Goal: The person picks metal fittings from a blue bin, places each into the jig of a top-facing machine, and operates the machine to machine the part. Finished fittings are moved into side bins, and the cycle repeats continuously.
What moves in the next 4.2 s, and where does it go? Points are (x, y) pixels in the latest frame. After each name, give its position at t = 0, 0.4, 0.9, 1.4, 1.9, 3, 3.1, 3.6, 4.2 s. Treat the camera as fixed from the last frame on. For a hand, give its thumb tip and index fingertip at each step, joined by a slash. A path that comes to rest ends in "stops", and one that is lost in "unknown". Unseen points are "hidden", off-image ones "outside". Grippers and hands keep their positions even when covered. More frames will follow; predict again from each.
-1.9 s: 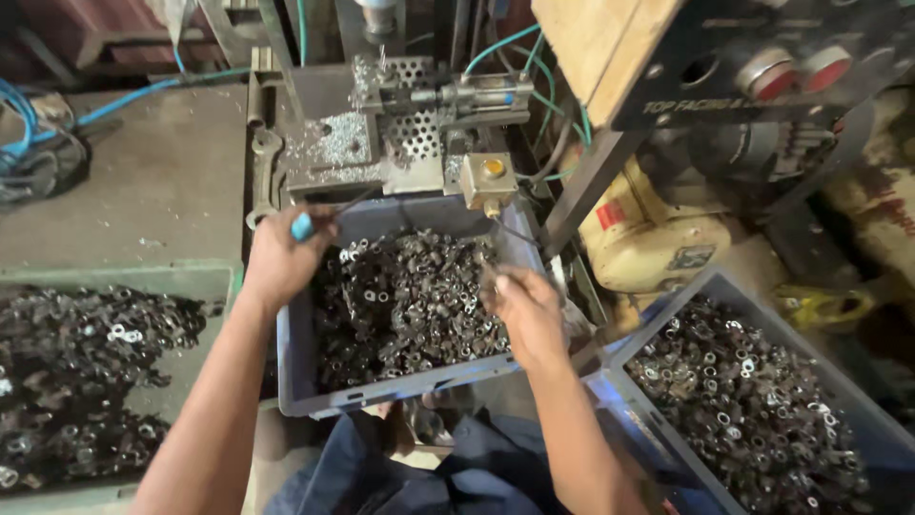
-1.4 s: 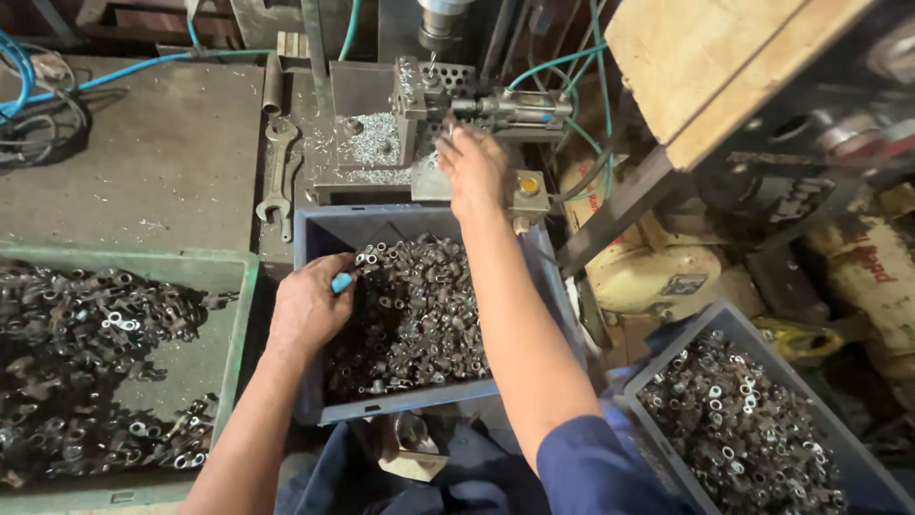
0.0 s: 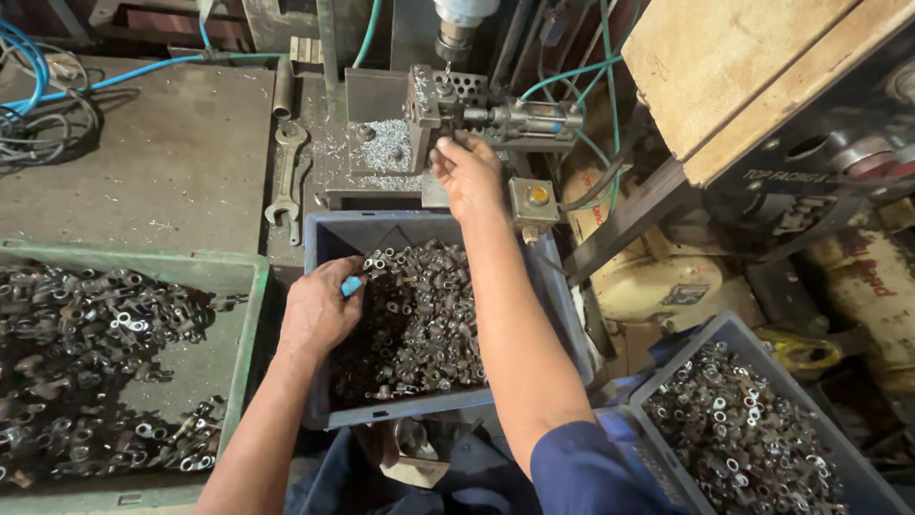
blue-handled metal rod tool: (365, 272) (365, 272) (366, 270) (369, 271) (151, 281) (56, 349) (57, 346) (242, 307) (391, 306)
small metal ring fitting: (446, 132) (453, 122) (449, 112) stops
small metal ring fitting: hidden hidden hidden hidden hidden hidden hidden (294, 343) (482, 343)
left hand: (360, 280)/(360, 262) (361, 281)/(361, 263) (360, 279)/(361, 259) (363, 280)/(362, 262) (156, 303)/(155, 280) (77, 378)/(69, 382) (75, 379)/(68, 382) (290, 337)/(279, 323) (418, 347)/(411, 333)
right hand: (444, 144)/(455, 135) (462, 129)/(464, 130) (466, 150)/(470, 130) (519, 206)/(535, 194) (534, 331)/(551, 309) (527, 332)/(540, 313) (527, 333)/(539, 314) (466, 360)/(473, 324) (480, 350)/(486, 327)

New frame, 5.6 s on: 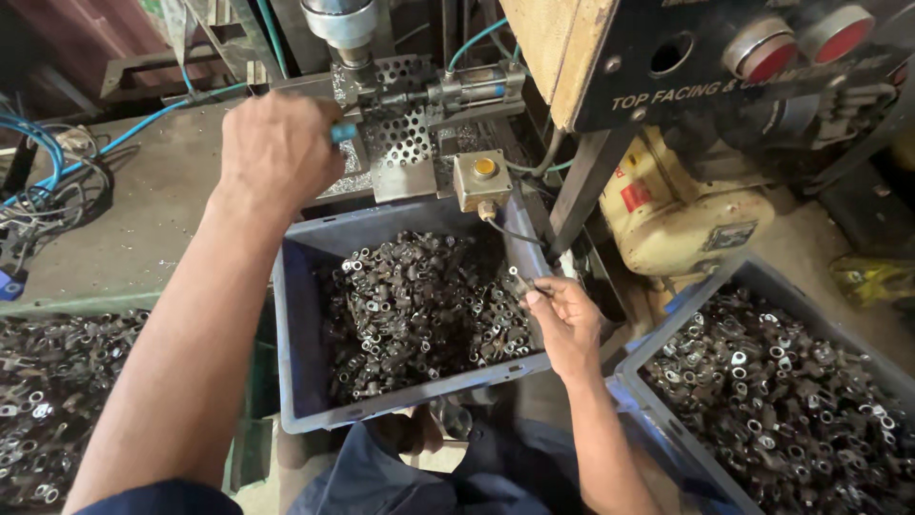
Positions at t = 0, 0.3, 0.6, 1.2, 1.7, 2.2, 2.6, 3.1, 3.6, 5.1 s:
blue-handled metal rod tool: (343, 129) (365, 123) (369, 120) (325, 244) (345, 271) (348, 269) (347, 270) (346, 270) (214, 297) (100, 355)
small metal ring fitting: (520, 280) (518, 284) (517, 282) (495, 261) (394, 132) (415, 146) (399, 107) (370, 100) stops
left hand: (327, 147)/(332, 130) (333, 125)/(329, 127) (336, 130)/(337, 127) (330, 258)/(324, 241) (339, 282)/(338, 262) (341, 283)/(342, 263) (341, 283)/(342, 262) (342, 282)/(344, 263) (224, 326)/(219, 301) (178, 380)/(157, 380)
right hand: (532, 297)/(534, 284) (529, 301)/(533, 288) (531, 300)/(533, 286) (517, 267)/(515, 257) (406, 122)/(404, 121) (439, 142)/(442, 136) (417, 99)/(421, 99) (483, 174)/(500, 143) (500, 274)/(518, 234) (511, 309)/(519, 287)

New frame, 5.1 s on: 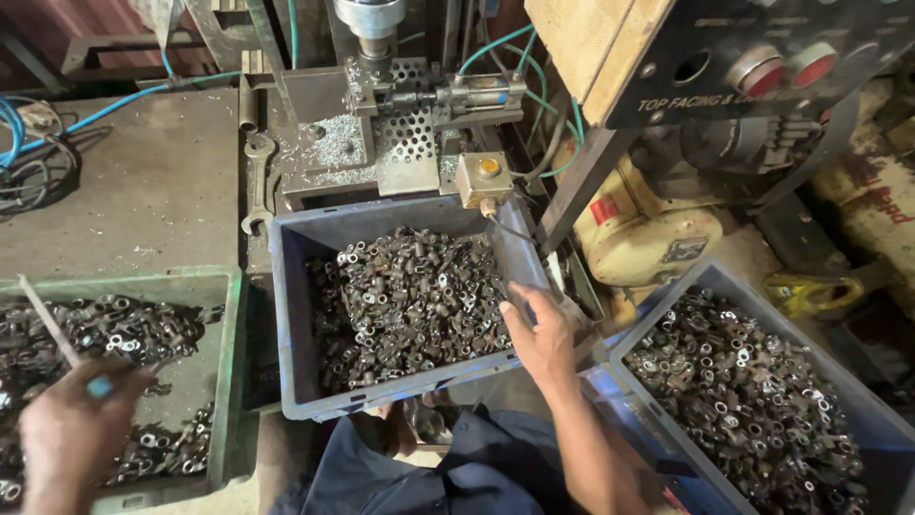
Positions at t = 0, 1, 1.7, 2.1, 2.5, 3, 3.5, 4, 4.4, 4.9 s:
blue-handled metal rod tool: (66, 345) (348, 306) (340, 301) (351, 129) (380, 116) (384, 116) (337, 234) (342, 256) stops
small metal ring fitting: hidden (514, 274) (535, 269) (528, 271) (528, 272) (527, 270) (504, 250) (402, 120) (395, 114) (384, 97)
left hand: (152, 373)/(127, 375) (348, 363)/(342, 306) (344, 302)/(344, 282) (331, 143)/(344, 123) (348, 113)/(341, 118) (355, 120)/(350, 119) (338, 246)/(333, 233) (341, 263)/(336, 249) stops
right hand: (503, 305)/(510, 284) (523, 290)/(520, 270) (540, 287)/(541, 274) (528, 292)/(531, 277) (528, 296)/(530, 281) (529, 294)/(531, 279) (518, 262)/(516, 249) (419, 120)/(420, 119) (411, 110)/(412, 106) (486, 178)/(499, 163)

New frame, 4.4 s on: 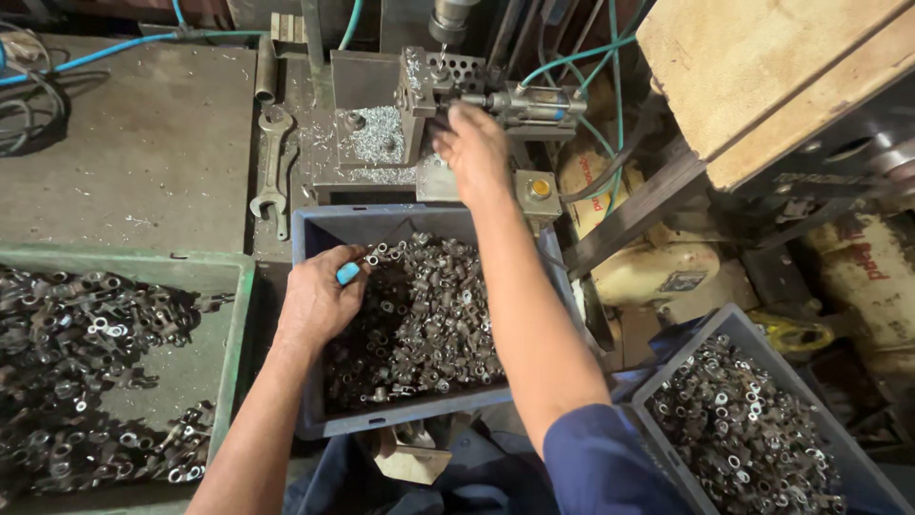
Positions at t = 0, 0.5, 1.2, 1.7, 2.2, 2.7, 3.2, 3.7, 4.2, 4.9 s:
blue-handled metal rod tool: (363, 257) (362, 253) (359, 235) (356, 235) (355, 235) (346, 230) (161, 276) (165, 284) (133, 286) (487, 276)
left hand: (364, 264)/(361, 249) (360, 263)/(353, 246) (357, 256)/(347, 241) (354, 255)/(343, 240) (354, 257)/(343, 240) (349, 253)/(339, 234) (183, 309)/(186, 300) (173, 332)/(176, 328) (168, 324)/(166, 320) (525, 323)/(516, 312)
right hand: (453, 111)/(453, 106) (527, 196)/(541, 182) (409, 253)/(450, 228) (403, 300)/(415, 262) (431, 334)/(428, 283) (490, 348)/(499, 330) (475, 344)/(485, 322) (476, 345)/(487, 323) (477, 342)/(487, 320) (507, 324)/(507, 301)

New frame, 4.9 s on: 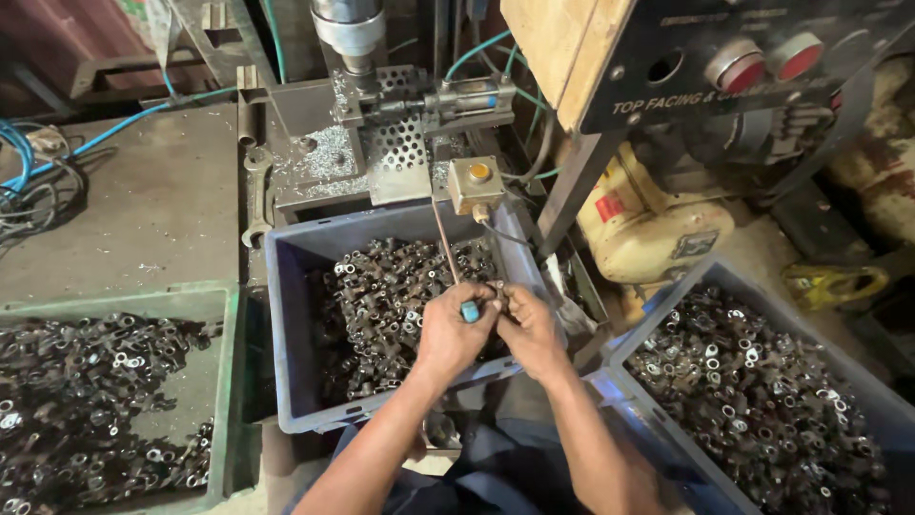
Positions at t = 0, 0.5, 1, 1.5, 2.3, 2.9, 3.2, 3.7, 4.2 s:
blue-handled metal rod tool: (453, 266) (340, 179) (367, 122) (315, 267) (340, 276) (336, 276) (340, 275) (316, 274) (108, 339)
small metal ring fitting: (497, 293) (492, 303) (485, 300) (473, 295) (394, 120) (369, 108) stops
left hand: (497, 305)/(488, 296) (341, 198)/(343, 159) (344, 134)/(339, 126) (319, 277)/(314, 260) (334, 291)/(333, 268) (330, 290)/(331, 268) (332, 287)/(331, 265) (310, 289)/(320, 267) (132, 378)/(127, 383)
right hand: (488, 311)/(485, 288) (485, 316)/(489, 290) (478, 317)/(480, 299) (486, 295)/(483, 290) (417, 112)/(420, 115) (439, 167)/(446, 138) (469, 191)/(488, 171) (465, 327)/(474, 299) (461, 331)/(469, 307)

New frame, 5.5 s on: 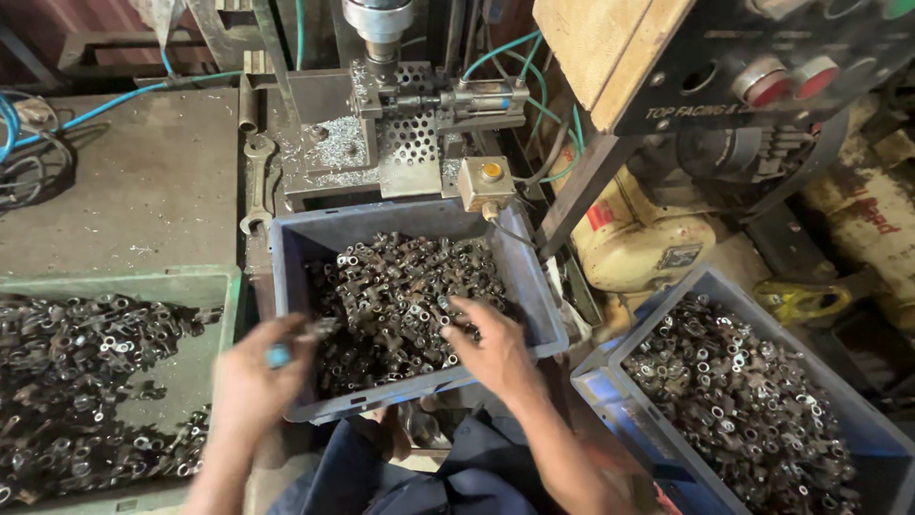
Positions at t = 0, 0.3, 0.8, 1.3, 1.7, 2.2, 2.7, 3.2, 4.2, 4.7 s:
blue-handled metal rod tool: (274, 332) (405, 293) (391, 289) (388, 285) (403, 287) (356, 118) (374, 108) (315, 251) (340, 250) (341, 249)
small metal ring fitting: (323, 329) (424, 314) (424, 327) (480, 271) (511, 283) (492, 298) (483, 299) (482, 286) (415, 117) (404, 104)
left hand: (305, 345)/(297, 318) (425, 328)/(420, 298) (421, 330)/(393, 279) (405, 321)/(382, 273) (397, 307)/(392, 286) (339, 132)/(347, 116) (346, 115)/(346, 110) (323, 260)/(317, 245) (334, 272)/(334, 249) (333, 270)/(331, 245)
right hand: (446, 332)/(452, 298) (440, 345)/(439, 314) (437, 338)/(437, 316) (475, 285)/(472, 262) (507, 293)/(509, 277) (490, 311)/(494, 292) (491, 315)/(490, 305) (495, 289)/(491, 282) (429, 113)/(431, 116) (424, 142)/(427, 121)

